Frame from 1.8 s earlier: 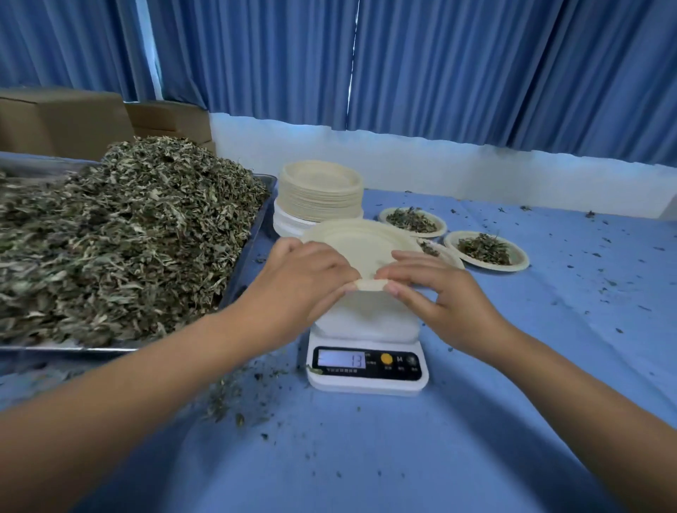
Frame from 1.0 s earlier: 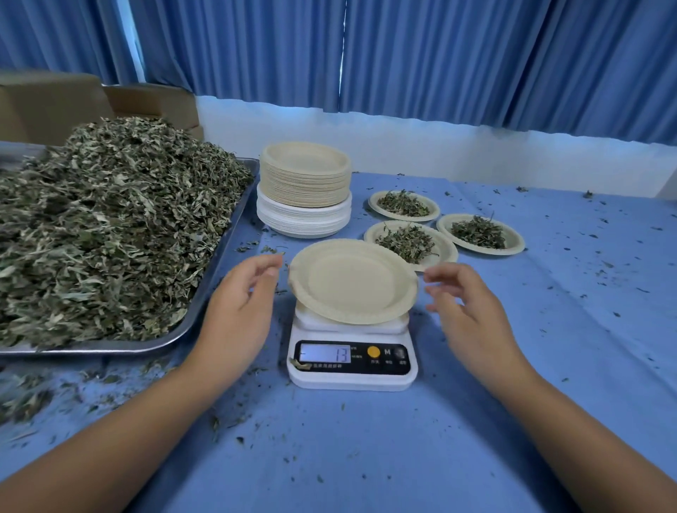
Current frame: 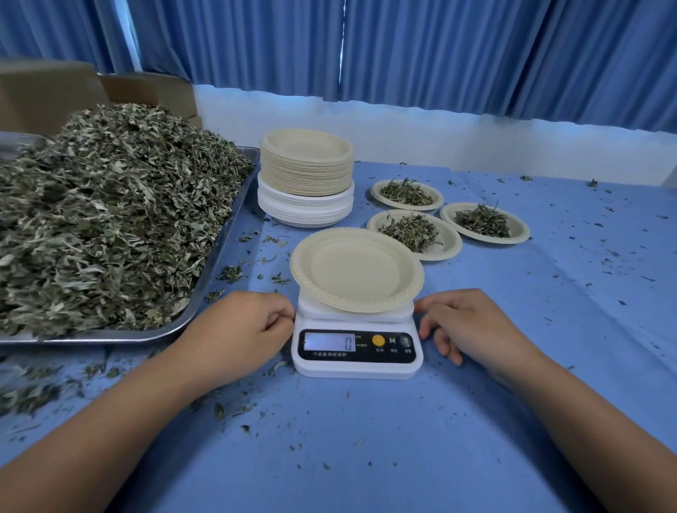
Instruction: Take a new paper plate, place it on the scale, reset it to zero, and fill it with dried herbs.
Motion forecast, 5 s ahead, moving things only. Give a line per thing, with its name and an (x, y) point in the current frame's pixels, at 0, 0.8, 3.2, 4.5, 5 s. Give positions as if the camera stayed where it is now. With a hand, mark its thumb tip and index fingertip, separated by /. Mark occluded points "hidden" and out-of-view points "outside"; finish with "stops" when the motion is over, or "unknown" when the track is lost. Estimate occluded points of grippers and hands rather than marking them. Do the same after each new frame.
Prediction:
bunch of dried herbs: hidden hidden (143, 206) (328, 262) (314, 269)
left hand: (285, 314)/(292, 332) (284, 314)/(269, 337) (271, 294)/(264, 306) (282, 297)/(283, 303) (283, 299)/(283, 303)
right hand: (433, 312)/(405, 319) (425, 317)/(398, 316) (145, 213)/(146, 191) (333, 279)/(322, 257) (340, 256)/(338, 254)

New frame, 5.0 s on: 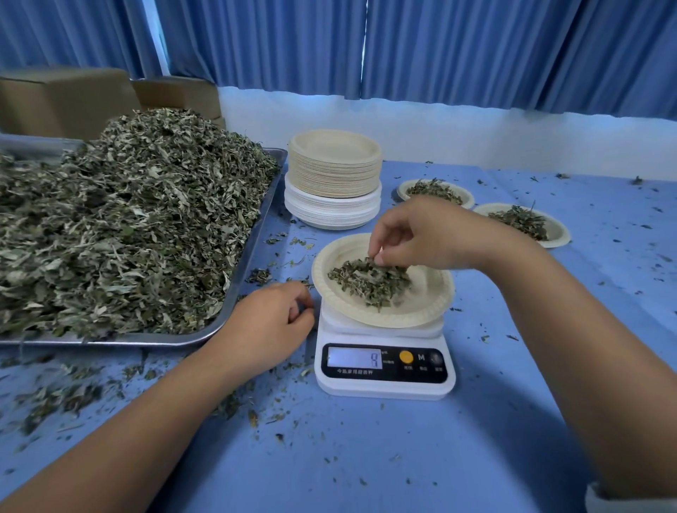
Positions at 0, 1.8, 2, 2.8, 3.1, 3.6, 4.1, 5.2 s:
bunch of dried herbs: hidden hidden (164, 306) (184, 254) (186, 231) (367, 230) (399, 249) (397, 264)
right hand: (372, 262)/(370, 259) (168, 324)/(144, 298) (165, 321)/(153, 306) (168, 255)/(183, 253) (182, 231)/(196, 232) (361, 226)/(366, 218) (407, 241)/(384, 233) (382, 244)/(384, 247)

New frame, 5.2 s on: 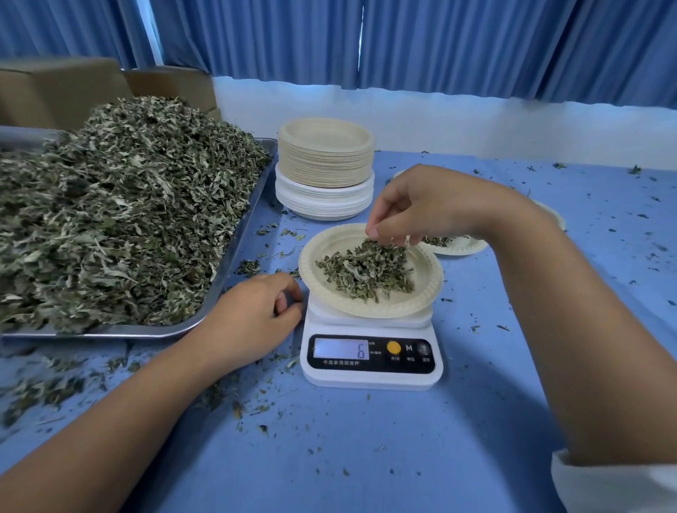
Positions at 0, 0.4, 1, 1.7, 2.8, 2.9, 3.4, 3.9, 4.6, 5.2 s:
bunch of dried herbs: hidden hidden hidden (176, 309) (381, 232) (386, 236) (380, 226) (373, 246) hidden hidden
left hand: (304, 300)/(303, 300) (303, 299)/(303, 299) (300, 296)/(296, 296) (297, 293)/(282, 307) (302, 297)/(301, 297) (303, 299)/(301, 299) (307, 302)/(303, 305) (307, 303)/(304, 303) (306, 304)/(302, 305) (304, 299)/(303, 295)
right hand: (369, 233)/(371, 236) (356, 233)/(352, 235) (192, 273)/(186, 256) (176, 312)/(165, 305) (374, 231)/(382, 222) (384, 236)/(385, 228) (373, 212)/(380, 217) (365, 220)/(370, 225) (356, 238)/(372, 243) (284, 251)/(290, 254)

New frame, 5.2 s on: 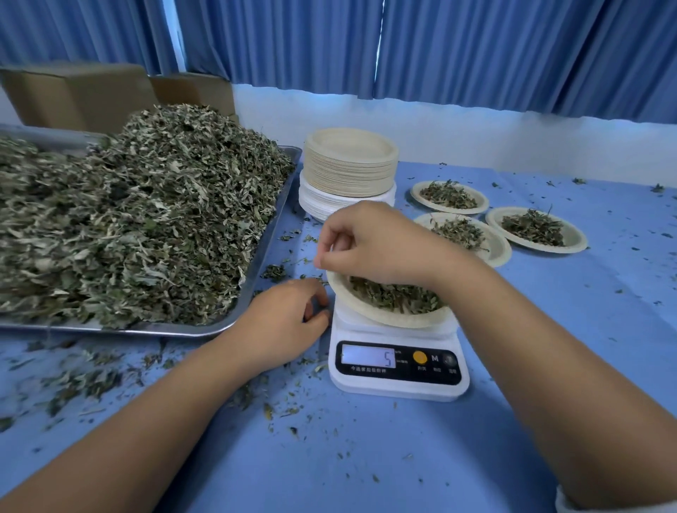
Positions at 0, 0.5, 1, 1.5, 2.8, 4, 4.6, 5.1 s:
beige paper plate: (394, 290) (394, 290) (394, 290) (394, 290) (394, 290) (394, 290) (394, 290) (407, 280)
bunch of dried herbs: hidden hidden (230, 269) (208, 224) (372, 257) hidden hidden hidden
left hand: (330, 305)/(329, 301) (330, 305)/(325, 304) (328, 304)/(320, 309) (330, 304)/(328, 303) (335, 308)/(331, 310) (334, 309)/(328, 312) (322, 296)/(328, 298) (334, 267)/(338, 265)
right hand: (316, 258)/(321, 261) (230, 275)/(229, 246) (230, 276)/(223, 264) (202, 221)/(207, 215) (370, 243)/(371, 246) (386, 237)/(361, 254) (409, 232)/(395, 236) (463, 264)/(455, 270)

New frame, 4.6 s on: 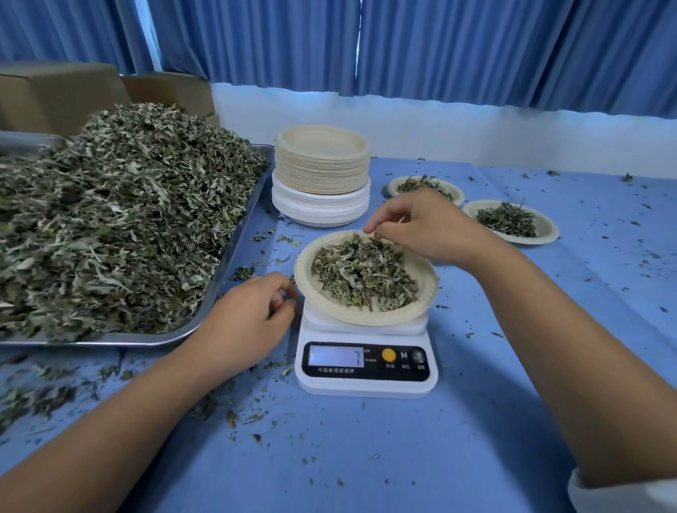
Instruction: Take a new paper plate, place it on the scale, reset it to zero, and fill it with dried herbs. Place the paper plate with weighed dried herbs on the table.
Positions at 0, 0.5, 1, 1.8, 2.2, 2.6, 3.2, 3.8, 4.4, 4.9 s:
beige paper plate: (366, 277) (367, 275) (418, 227) (437, 203) stops
beige paper plate: (323, 143) (323, 143) (323, 143) (323, 143) (323, 143) (323, 143) (318, 139) (326, 121) (360, 237) (363, 275)
left hand: (292, 296)/(298, 298) (301, 266)/(306, 264) (359, 213)/(362, 211) (390, 201)/(396, 201) (389, 193)/(392, 198) (351, 160)/(360, 170) (303, 149)/(309, 160) (314, 132)/(317, 147) (338, 281)/(353, 278) (347, 317)/(363, 312)
right hand: (377, 228)/(364, 233) (433, 259)/(426, 265) (477, 223)/(480, 231) (479, 211)/(482, 216) (471, 190)/(480, 200) (373, 152)/(368, 158) (334, 152)/(327, 161) (345, 139)/(337, 145) (401, 283)/(389, 273) (406, 318)/(393, 308)

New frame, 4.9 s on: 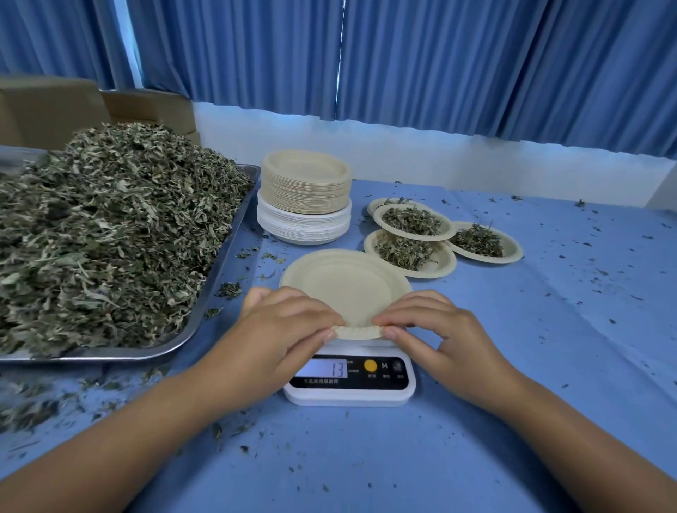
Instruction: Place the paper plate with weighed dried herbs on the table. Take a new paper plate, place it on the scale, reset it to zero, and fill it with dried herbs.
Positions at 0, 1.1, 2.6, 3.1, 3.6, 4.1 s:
bunch of dried herbs: hidden hidden hidden (169, 302) (163, 275) (274, 214)
left hand: (331, 330)/(346, 325) (257, 272)/(267, 308) (263, 282)/(264, 306) (260, 286)/(259, 270) (266, 288)/(257, 309) (268, 281)/(259, 308)
right hand: (387, 330)/(374, 321) (406, 328)/(396, 361) (194, 275)/(188, 257) (170, 322)/(153, 286) (162, 280)/(161, 265) (277, 230)/(291, 229)

